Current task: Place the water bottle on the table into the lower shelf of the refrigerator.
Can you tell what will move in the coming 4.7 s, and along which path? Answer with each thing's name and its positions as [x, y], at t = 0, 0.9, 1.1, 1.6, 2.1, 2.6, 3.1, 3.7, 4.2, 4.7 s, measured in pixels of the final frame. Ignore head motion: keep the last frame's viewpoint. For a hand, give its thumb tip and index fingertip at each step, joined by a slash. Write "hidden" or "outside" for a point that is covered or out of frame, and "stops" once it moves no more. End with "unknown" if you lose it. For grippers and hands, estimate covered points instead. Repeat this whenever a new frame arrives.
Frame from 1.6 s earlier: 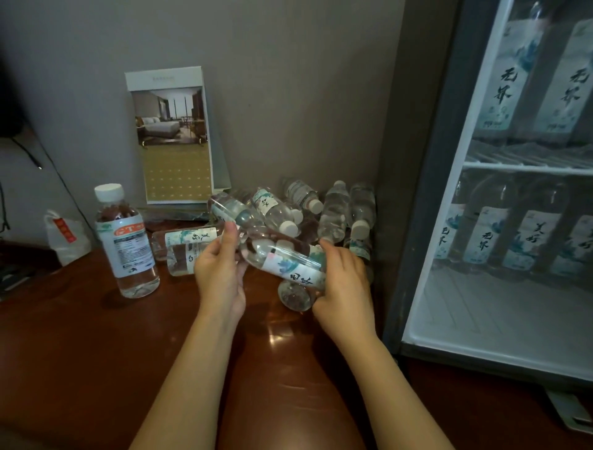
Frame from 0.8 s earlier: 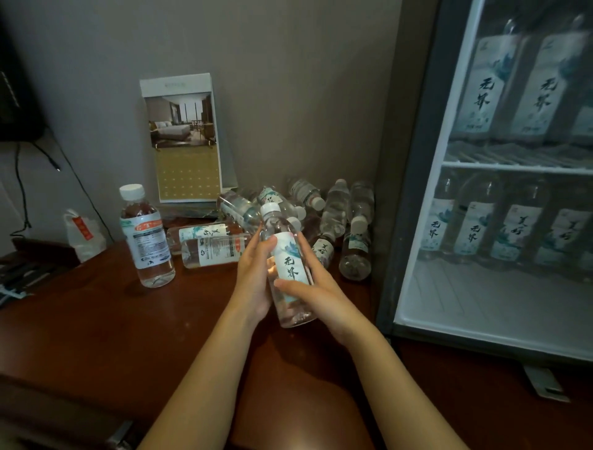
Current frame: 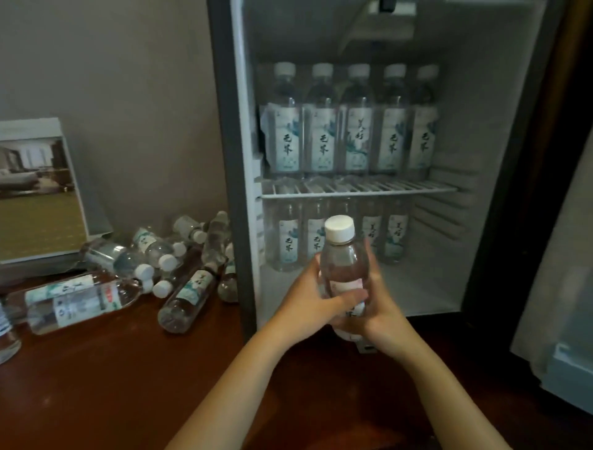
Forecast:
clear water bottle with white cap: [346, 278] [393, 245] [397, 242] [406, 240] stops
left hand: [364, 297]/[349, 255] [391, 260]/[382, 248] [397, 261]/[380, 251] [406, 259]/[398, 254] [393, 263]/[398, 261] [265, 264]/[279, 262] [195, 288]/[183, 282] [193, 304]/[197, 302] [193, 322]/[201, 275] [192, 325]/[209, 283]
right hand: [330, 323]/[361, 238] [379, 268]/[397, 237] [398, 266]/[403, 248] [415, 263]/[415, 250] [417, 264]/[416, 253] [301, 282]/[295, 287] [189, 308]/[192, 290] [193, 302]/[210, 279] [176, 289]/[187, 267] [166, 298]/[187, 269]

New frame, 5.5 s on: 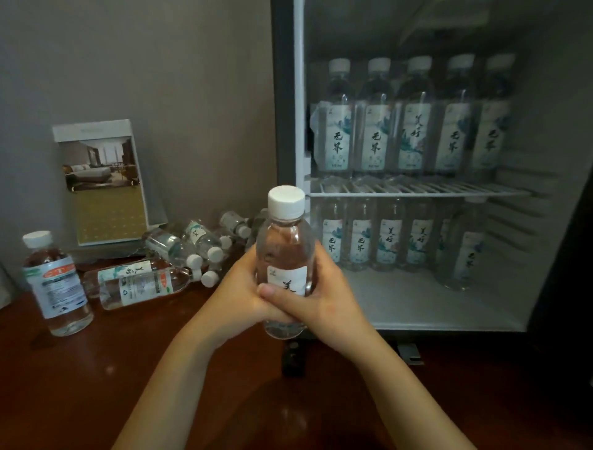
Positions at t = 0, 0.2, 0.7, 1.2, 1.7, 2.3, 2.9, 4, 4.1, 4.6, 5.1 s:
clear water bottle with white cap: [285, 264] [352, 268] [433, 264] [434, 250] [430, 243] stops
clear water bottle with white cap: [273, 268] [273, 268] [273, 268] [273, 268] [273, 268] [273, 268] [273, 268] [271, 271] [267, 275] [237, 300] [235, 299]
left hand: [299, 321]/[298, 251] [364, 322]/[363, 253] [449, 298]/[437, 254] [440, 268]/[427, 239] [427, 266]/[421, 252] [369, 302]/[376, 297] [195, 315]/[204, 313] [210, 294]/[218, 289] [209, 293]/[219, 290] [225, 295]/[231, 296] [229, 294]/[226, 294]
right hand: [261, 293]/[276, 245] [328, 299]/[344, 247] [418, 286]/[435, 243] [425, 258]/[432, 235] [437, 262]/[438, 261] [375, 283]/[377, 286] [213, 314]/[204, 324] [259, 299]/[265, 286] [255, 303]/[261, 294] [232, 332]/[231, 310] [239, 335]/[238, 295]

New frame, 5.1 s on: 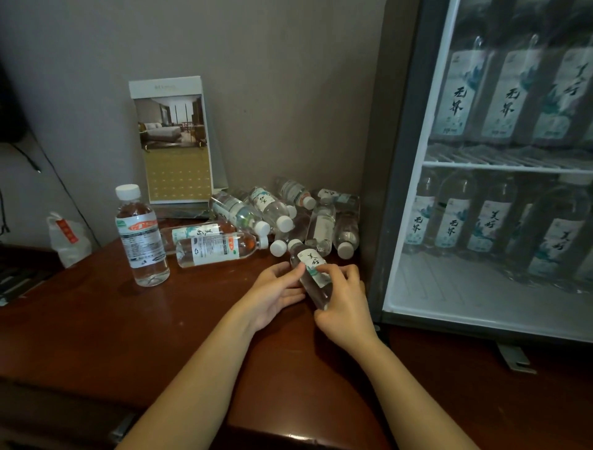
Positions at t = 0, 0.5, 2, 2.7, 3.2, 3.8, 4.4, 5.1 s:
clear water bottle with white cap: [314, 272] [316, 265] [514, 248] [507, 230] stops
clear water bottle with white cap: [322, 228] [322, 228] [322, 228] [322, 228] [322, 228] [322, 228] [321, 228] [308, 248]
left hand: [306, 266]/[297, 265] [314, 285]/[311, 247] [511, 264]/[497, 231] [500, 250]/[511, 237] [488, 261]/[481, 249] [365, 316]/[371, 320] [277, 248]/[287, 243] [290, 248]/[303, 253]
right hand: [316, 309]/[315, 268] [294, 290]/[322, 247] [489, 274]/[512, 234] [521, 266]/[516, 245] [524, 264]/[517, 249] [368, 301]/[355, 303] [311, 242]/[330, 243] [316, 248]/[303, 253]

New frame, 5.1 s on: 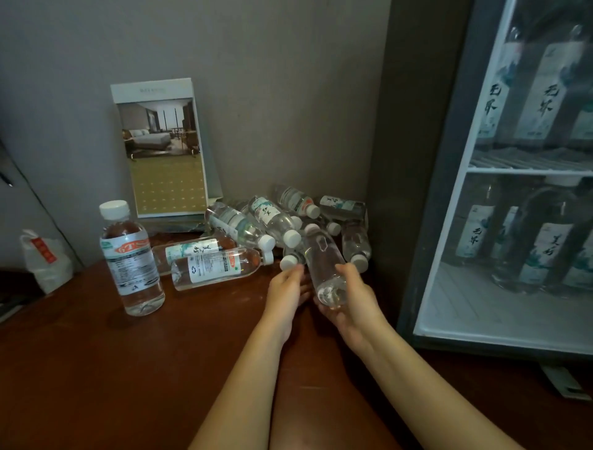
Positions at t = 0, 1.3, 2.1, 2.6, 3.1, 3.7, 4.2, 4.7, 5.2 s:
clear water bottle with white cap: [324, 265] [321, 269] [565, 287] [521, 245] [508, 235] [563, 245] stops
clear water bottle with white cap: [275, 221] [275, 221] [275, 221] [275, 221] [275, 221] [275, 221] [275, 221] [308, 268] [302, 273]
left hand: [301, 265]/[315, 269] [307, 264]/[310, 245] [562, 305]/[514, 229] [514, 250]/[483, 207] [493, 256]/[472, 229] [480, 262]/[503, 261] [285, 286]/[293, 272] [289, 301]/[293, 266] [337, 294]/[318, 282]
right hand: [333, 265]/[318, 271] [315, 296]/[318, 271] [524, 334]/[529, 274] [496, 270]/[497, 234] [520, 272]/[504, 257] [489, 269]/[481, 280] [348, 328]/[338, 298] [321, 288]/[330, 260] [332, 257]/[336, 232]

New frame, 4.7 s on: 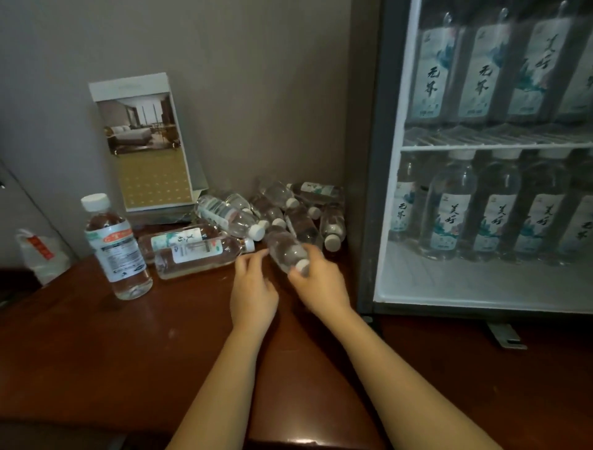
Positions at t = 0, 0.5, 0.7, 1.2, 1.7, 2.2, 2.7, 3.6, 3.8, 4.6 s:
clear water bottle with white cap: [286, 251] [281, 255] [280, 251] [288, 256] [290, 260] [288, 268] [301, 276] [336, 291] [362, 278] [409, 222]
clear water bottle with white cap: [201, 256] [201, 256] [201, 256] [201, 256] [201, 256] [201, 256] [191, 304] [219, 275] [220, 283] [220, 283]
left hand: [264, 279]/[267, 248] [304, 269]/[289, 260] [279, 255]/[288, 254] [278, 268]/[285, 257] [272, 255]/[290, 257] [250, 268]/[255, 259] [220, 318]/[214, 270] [265, 292]/[233, 263] [391, 297]/[374, 262] [437, 234]/[402, 198]
right hand: [291, 266]/[301, 240] [295, 235]/[299, 213] [298, 257]/[290, 234] [279, 278]/[290, 241] [272, 287]/[284, 252] [269, 299]/[291, 255] [279, 318]/[304, 263] [315, 337]/[340, 275] [351, 332]/[374, 264] [426, 250]/[424, 213]

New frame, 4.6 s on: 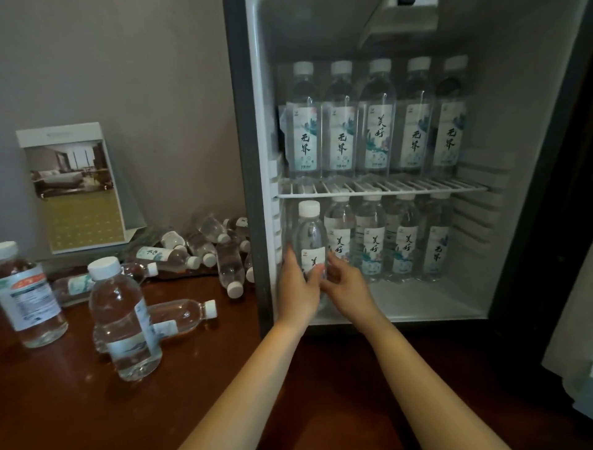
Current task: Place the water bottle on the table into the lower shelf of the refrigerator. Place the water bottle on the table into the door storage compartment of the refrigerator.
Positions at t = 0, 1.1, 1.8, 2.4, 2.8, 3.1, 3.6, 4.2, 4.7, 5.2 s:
clear water bottle with white cap: [125, 321] [125, 321] [123, 319] [146, 322] [158, 322] [173, 325] [231, 322] [473, 270] outside outside
left hand: [320, 263]/[294, 234] [309, 290]/[296, 256] [134, 354]/[86, 328] [163, 371]/[139, 330] [170, 373]/[137, 321] [185, 382]/[166, 328] [238, 392]/[229, 333] [480, 361]/[453, 278] outside outside
right hand: [313, 277]/[312, 246] [321, 258]/[323, 265] [209, 317]/[204, 332] [155, 347]/[154, 325] [137, 375]/[150, 332] [149, 380]/[162, 338] [205, 383]/[219, 337] [447, 326]/[450, 291] outside outside

